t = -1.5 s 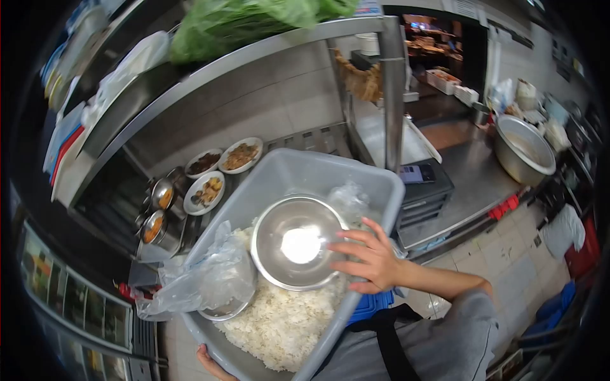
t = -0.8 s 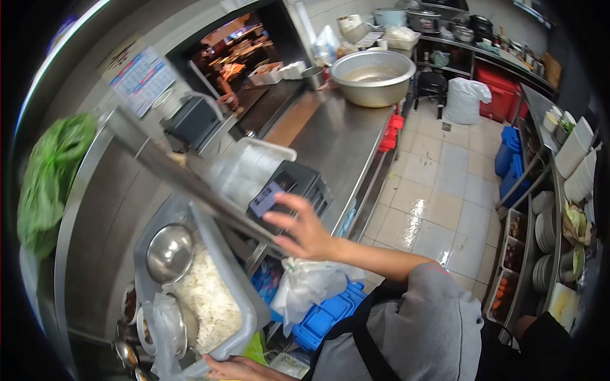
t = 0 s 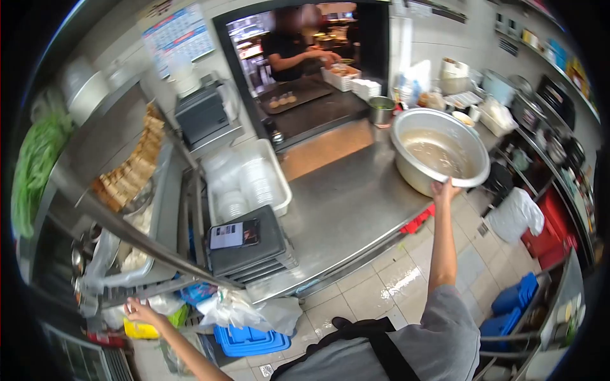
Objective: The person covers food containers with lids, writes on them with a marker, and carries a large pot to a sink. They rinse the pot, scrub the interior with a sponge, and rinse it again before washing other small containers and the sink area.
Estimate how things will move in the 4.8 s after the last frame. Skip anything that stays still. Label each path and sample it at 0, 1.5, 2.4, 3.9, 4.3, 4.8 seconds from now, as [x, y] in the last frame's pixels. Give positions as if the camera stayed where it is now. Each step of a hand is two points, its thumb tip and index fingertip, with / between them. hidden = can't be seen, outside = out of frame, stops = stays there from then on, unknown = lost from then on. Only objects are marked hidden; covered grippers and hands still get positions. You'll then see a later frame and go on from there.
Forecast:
large metal pot: [438, 152] [367, 186] stops
paper bowl of fried chicken: [462, 120] [462, 120] [460, 121] [460, 133] stops
clear plastic lid: hidden hidden [372, 112] [419, 154] stops
green cloth: hidden [475, 134] [475, 134] [455, 139] [459, 151] [462, 143]
left hand: [128, 298]/[125, 303] [212, 157]/[207, 154] [391, 127]/[386, 122] [441, 148]/[442, 150] [445, 149]/[444, 151] [428, 162]/[426, 158]
right hand: [449, 175]/[455, 180] [444, 203]/[440, 203] [453, 142]/[452, 131] [457, 136]/[455, 134] [460, 144]/[459, 142] [468, 132]/[469, 128]

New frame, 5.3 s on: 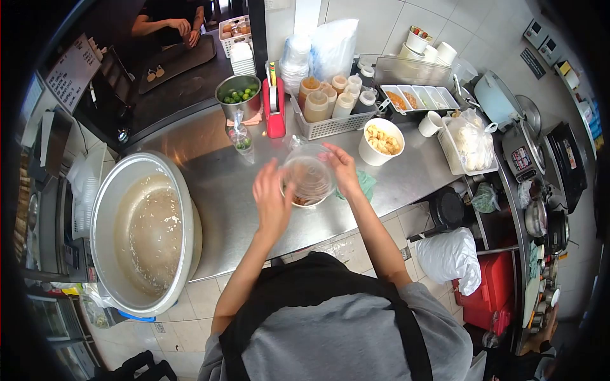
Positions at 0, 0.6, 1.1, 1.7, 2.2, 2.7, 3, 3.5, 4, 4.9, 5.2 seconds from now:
paper bowl of fried chicken: [307, 185] [297, 191] [291, 196] [291, 196] [291, 196] [291, 196] [291, 196] [291, 196] [274, 182] [259, 183] [259, 183]
clear plastic lid: [308, 173] [297, 190] [292, 195] [292, 195] [292, 195] [292, 195] [292, 195] [292, 195] [273, 181] [259, 183] [259, 183]
left hand: [292, 184]/[287, 173] [281, 168]/[275, 169] [265, 179]/[260, 176] [263, 111]/[274, 119] [277, 120]/[275, 121] [276, 114]/[274, 116] [270, 172]/[261, 162] [257, 179]/[250, 176] [247, 183]/[259, 178] [77, 200]/[77, 196] [82, 204]/[82, 195]
right hand: [330, 154]/[324, 145] [312, 168]/[319, 165] [291, 160]/[298, 151] [273, 119]/[285, 109] [302, 204]/[300, 201] [317, 214]/[313, 209] [325, 228]/[321, 228] [320, 194]/[315, 190] [296, 169]/[281, 168] [160, 223]/[151, 202] [173, 223]/[165, 203]

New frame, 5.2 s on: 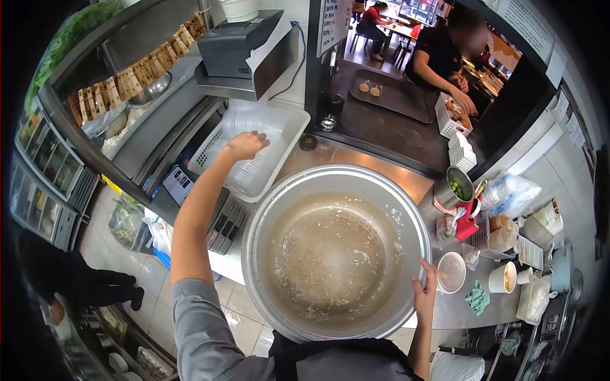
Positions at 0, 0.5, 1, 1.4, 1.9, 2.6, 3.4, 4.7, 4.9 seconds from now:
large metal pot: [335, 254] [338, 254] [362, 256] stops
paper bowl of fried chicken: [450, 272] [450, 272] [450, 272] [450, 272] [450, 272] [450, 272] [489, 280] [498, 276] [498, 276]
clear plastic lid: [451, 272] [451, 272] [451, 272] [451, 272] [451, 272] [451, 272] [490, 280] [498, 275] [498, 275]
clear plastic lid: hidden hidden [447, 275] [530, 280] [517, 275] [514, 280] stops
green cloth: [478, 298] [478, 298] [478, 298] [478, 298] [478, 298] [478, 298] [485, 303] [507, 303] [507, 303]
yellow marker: [479, 189] [479, 189] [479, 189] [479, 189] [479, 189] [479, 189] [479, 189] [500, 190] [517, 242]
left hand: [251, 152]/[261, 145] [240, 137]/[240, 135] [436, 256]/[442, 246] [515, 284]/[511, 279] [507, 285]/[507, 273] [473, 280]/[477, 263] [483, 285]/[480, 283] [480, 256]/[476, 246] [493, 258]/[489, 258]
right hand: [416, 280]/[422, 262] [415, 282]/[420, 262] [470, 303]/[491, 278] [531, 273]/[530, 270] [514, 271]/[513, 269] [504, 302]/[501, 299] [490, 307]/[495, 306] [493, 197]/[497, 193] [514, 246]/[519, 244]

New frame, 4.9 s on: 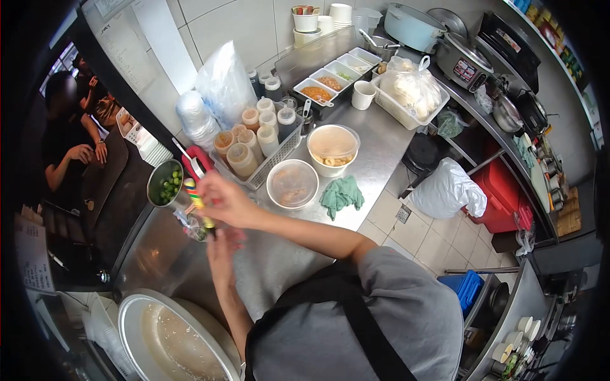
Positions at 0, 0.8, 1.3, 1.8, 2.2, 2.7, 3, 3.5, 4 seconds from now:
yellow marker: [196, 200] [355, 143] [293, 167] [292, 169] [292, 168] [290, 167] [296, 164] stops
black marker cap: [212, 231] [310, 211] [304, 221] stops
left hand: [221, 231]/[227, 226] [303, 213]/[300, 209] [298, 219]/[296, 218] stops
right hand: [201, 210]/[202, 195] [382, 118]/[339, 135] [278, 181]/[287, 180] [279, 182]/[287, 181] [281, 181]/[288, 179] [282, 181]/[287, 178] [285, 177]/[291, 176] [286, 177]/[291, 174] [286, 172]/[293, 172]

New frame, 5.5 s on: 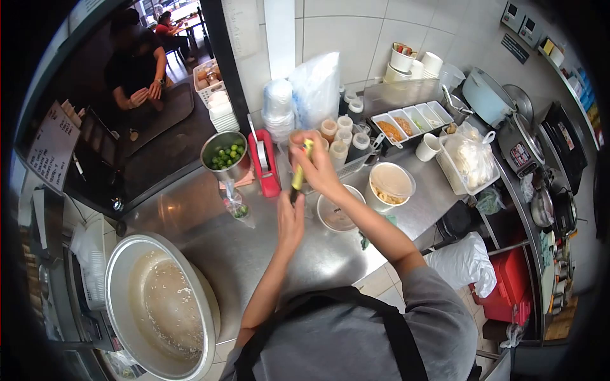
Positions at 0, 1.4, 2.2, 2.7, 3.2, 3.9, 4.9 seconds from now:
large metal pot: [162, 307] [161, 313] outside outside outside hidden hidden
green cloth: [377, 231] [365, 240] hidden hidden hidden hidden [296, 260]
yellow marker: [300, 170] [260, 139] hidden hidden hidden hidden hidden
left hand: [307, 200]/[294, 193] [208, 375]/[201, 365] unknown
right hand: [297, 149]/[300, 143] [368, 253]/[369, 235] [251, 298]/[239, 283] [220, 375]/[214, 364] outside unknown

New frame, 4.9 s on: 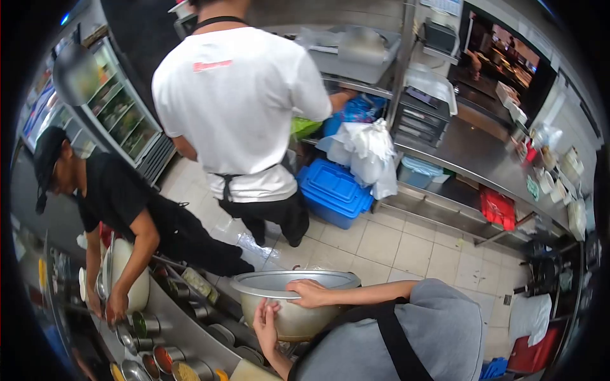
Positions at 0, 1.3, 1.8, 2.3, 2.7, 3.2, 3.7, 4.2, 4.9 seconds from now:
large metal pot: [294, 303] [287, 210] [288, 210] [275, 184] [222, 157] [170, 136] [145, 127] [150, 106] [174, 73]
left hand: [270, 307]/[266, 299] [271, 228]/[263, 231] [273, 220]/[267, 228] [252, 189]/[248, 192] [197, 158]/[193, 159] [149, 141]/[147, 141] [131, 127]/[130, 128] [137, 105]/[137, 105] [169, 70]/[170, 69]
right hand: [291, 302]/[289, 293] [356, 203]/[350, 216] unknown

